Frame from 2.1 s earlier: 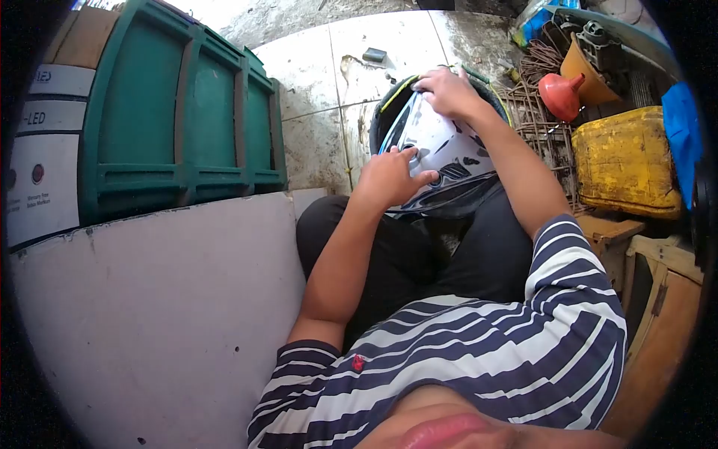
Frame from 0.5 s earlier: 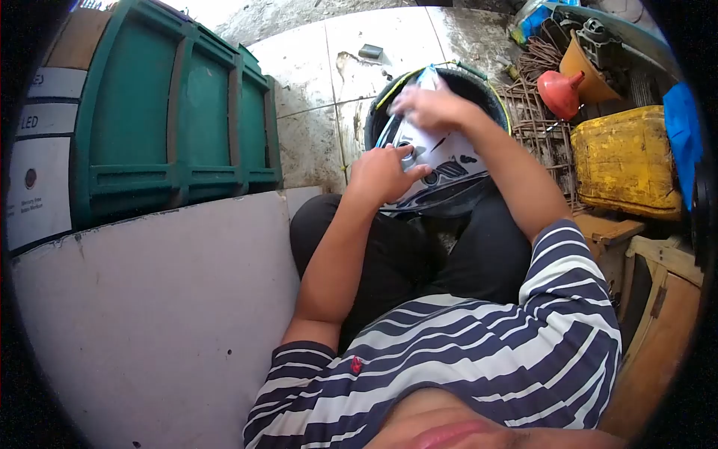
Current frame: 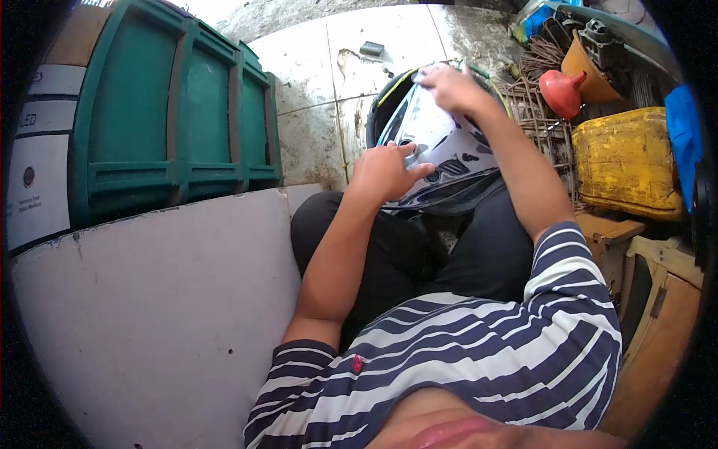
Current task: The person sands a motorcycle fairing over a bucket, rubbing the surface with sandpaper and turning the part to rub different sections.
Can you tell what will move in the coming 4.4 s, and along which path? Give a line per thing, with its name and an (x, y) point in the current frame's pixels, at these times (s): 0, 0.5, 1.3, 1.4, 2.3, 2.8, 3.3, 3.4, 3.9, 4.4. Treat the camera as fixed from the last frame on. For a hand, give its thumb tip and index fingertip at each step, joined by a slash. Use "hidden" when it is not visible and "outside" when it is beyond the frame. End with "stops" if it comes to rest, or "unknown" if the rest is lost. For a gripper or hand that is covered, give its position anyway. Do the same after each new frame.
gray piece of sandpaper: (424, 77) (397, 114) (419, 83) (416, 87) (415, 86) (409, 97) (421, 85) (428, 77) (408, 115) (427, 89)
left hand: (431, 168)/(410, 149) (433, 173)/(411, 146) (442, 186)/(406, 143) (442, 186)/(406, 142) (439, 182)/(408, 143) (440, 183)/(407, 144) (439, 186)/(411, 145) (439, 186)/(412, 144) (438, 181)/(409, 142) (442, 187)/(408, 142)
right hand: (432, 93)/(413, 85) (413, 120)/(395, 118) (430, 91)/(417, 80) (423, 98)/(409, 87) (428, 94)/(408, 87) (423, 107)/(407, 101) (427, 98)/(418, 94) (434, 91)/(427, 87) (417, 127)/(410, 116) (433, 106)/(419, 99)

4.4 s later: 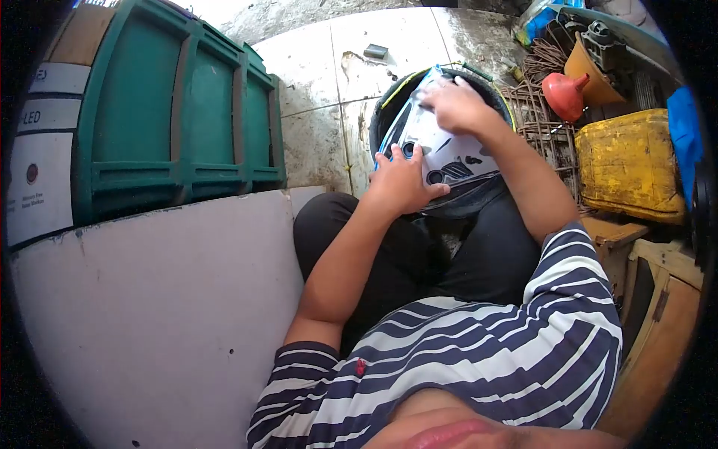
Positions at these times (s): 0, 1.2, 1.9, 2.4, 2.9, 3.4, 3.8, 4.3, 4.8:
white and black motorcycle fairing: (436, 148) (442, 160) (441, 163) (444, 163) (444, 160) (447, 162) (438, 152) stops
gray piece of sandpaper: (431, 92) (452, 148) (470, 150) (483, 156) (463, 163) (494, 146) (465, 140) (458, 141) (432, 174)
left hand: (445, 190)/(411, 145) (421, 182)/(408, 152) (417, 185)/(415, 154) (417, 185)/(419, 153) (414, 185)/(420, 153) (408, 188)/(413, 156) (407, 187)/(412, 155) (407, 187)/(413, 157) (381, 160)/(391, 147)
right hand: (436, 109)/(423, 101) (465, 181)/(443, 151) (450, 174)/(451, 144) (458, 174)/(476, 147) (432, 189)/(448, 154) (461, 158)/(488, 134) (438, 160)/(450, 129) (444, 168)/(442, 141) (424, 197)/(421, 172)

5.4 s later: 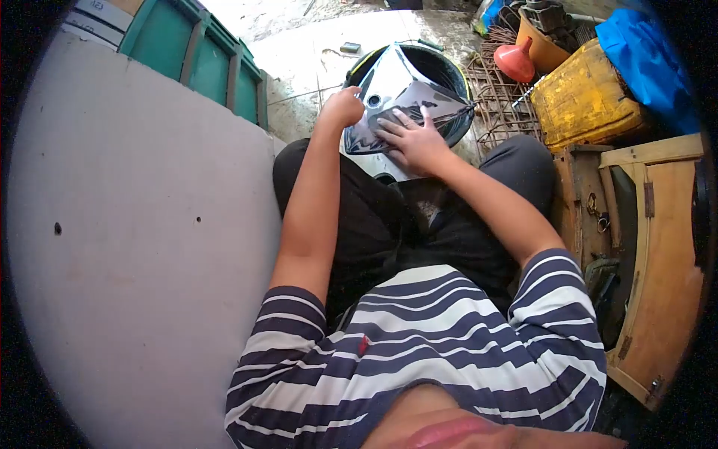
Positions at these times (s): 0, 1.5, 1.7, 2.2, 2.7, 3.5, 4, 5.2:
white and black motorcycle fairing: (401, 101) (378, 63) (375, 63) (378, 69) stops
gray piece of sandpaper: (392, 122) (384, 75) (399, 59) (397, 61) (374, 94) (374, 87) (373, 79) (376, 92)
left hand: (358, 101)/(358, 90) (366, 113)/(365, 102) (367, 113)/(361, 97) (348, 101)/(334, 79) (337, 98)/(329, 73) stops
right hand: (392, 147)/(382, 125) (381, 90)/(371, 83) (390, 78)/(381, 71) (391, 75)/(382, 69) (368, 111)/(363, 105) (368, 107)/(363, 97) (364, 99)/(370, 83) (365, 105)/(368, 98)

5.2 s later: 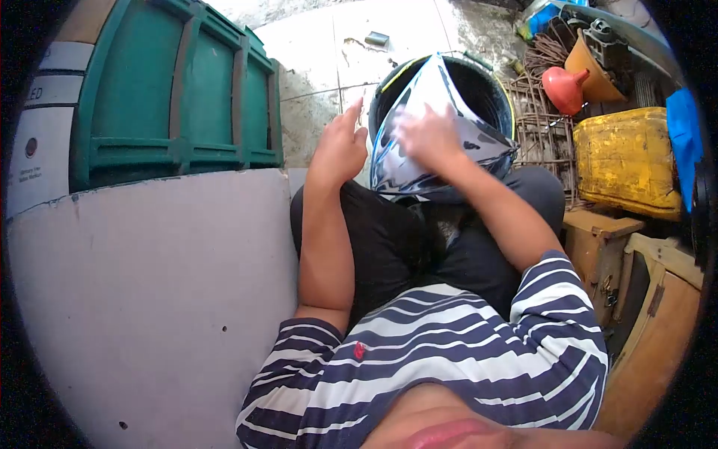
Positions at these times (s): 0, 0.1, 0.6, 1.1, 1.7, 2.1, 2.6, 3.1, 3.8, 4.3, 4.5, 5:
gray piece of sandpaper: (411, 121) (414, 104) (391, 139) (417, 107) (416, 104) (395, 118) (395, 109) (390, 122) (399, 104) (410, 86) (401, 98) (404, 99)
left hand: (362, 130)/(359, 99) (365, 129)/(360, 99) (369, 128)/(357, 101) (364, 125)/(352, 101) (363, 126)/(350, 102) (360, 125)/(348, 101) (348, 124)/(336, 99) (335, 123)/(322, 98) (364, 139)/(329, 100) (371, 137)/(331, 101) (368, 131)/(333, 98) (381, 155)/(342, 104)
right hand: (397, 138)/(400, 126) (407, 121)/(407, 106) (387, 161)/(386, 143) (401, 134)/(406, 109) (412, 121)/(407, 106) (379, 150)/(403, 112) (382, 131)/(410, 96) (372, 148)/(403, 110) (386, 116)/(415, 90) (390, 105)/(422, 75) (382, 119)/(415, 86) (391, 116)/(417, 90)

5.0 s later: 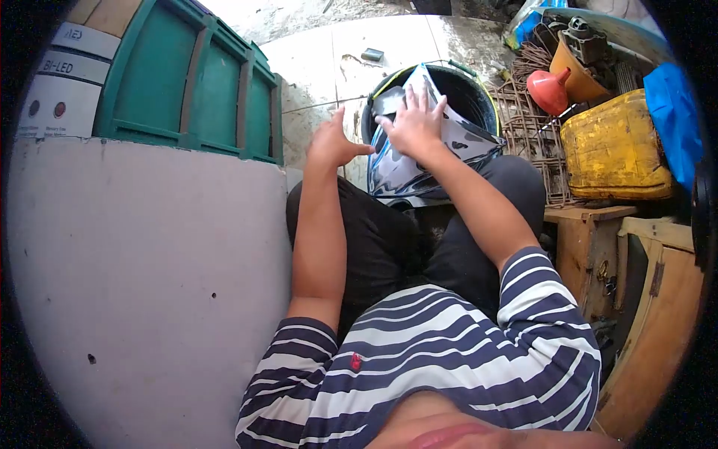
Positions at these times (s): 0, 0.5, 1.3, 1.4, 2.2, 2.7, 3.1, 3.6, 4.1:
gray piece of sandpaper: (393, 103) (397, 101) (401, 141) (410, 135) (425, 136) (435, 128) (446, 118) (455, 119) (464, 120)
left hand: (371, 154)/(337, 109) (378, 158)/(354, 109) (374, 138)/(354, 103) (365, 137)/(354, 107) (378, 141)/(373, 109) (391, 172)/(373, 119) (391, 173)/(375, 118) (391, 171)/(376, 117) (399, 174)/(395, 126)
right hand: (380, 119)/(405, 96) (395, 109)/(409, 93) (400, 169)/(414, 137) (405, 159)/(423, 138) (409, 181)/(429, 143) (421, 167)/(443, 133) (431, 160)/(453, 126) unknown

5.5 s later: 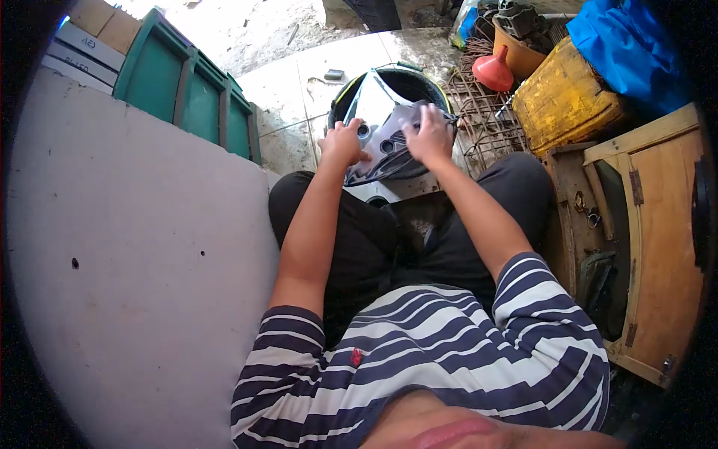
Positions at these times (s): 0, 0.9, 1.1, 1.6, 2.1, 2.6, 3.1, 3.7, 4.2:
gray piece of sandpaper: (415, 113) (420, 110) (440, 114) (422, 109) (427, 117) (415, 130) stops
left hand: (369, 162)/(356, 122) (367, 160)/(358, 120) (368, 161)/(358, 122) (367, 159)/(361, 119) (368, 158)/(373, 121) (364, 159)/(368, 131) (378, 151)/(372, 136) (369, 141)/(367, 119) (369, 119)/(388, 79)
right hand: (402, 121)/(425, 104) (420, 117)/(419, 107) (442, 117)/(439, 114) (413, 123)/(419, 107) (424, 122)/(425, 123) (407, 146)/(407, 134) (408, 136)/(418, 122) (398, 146)/(412, 125) (393, 141)/(409, 119)

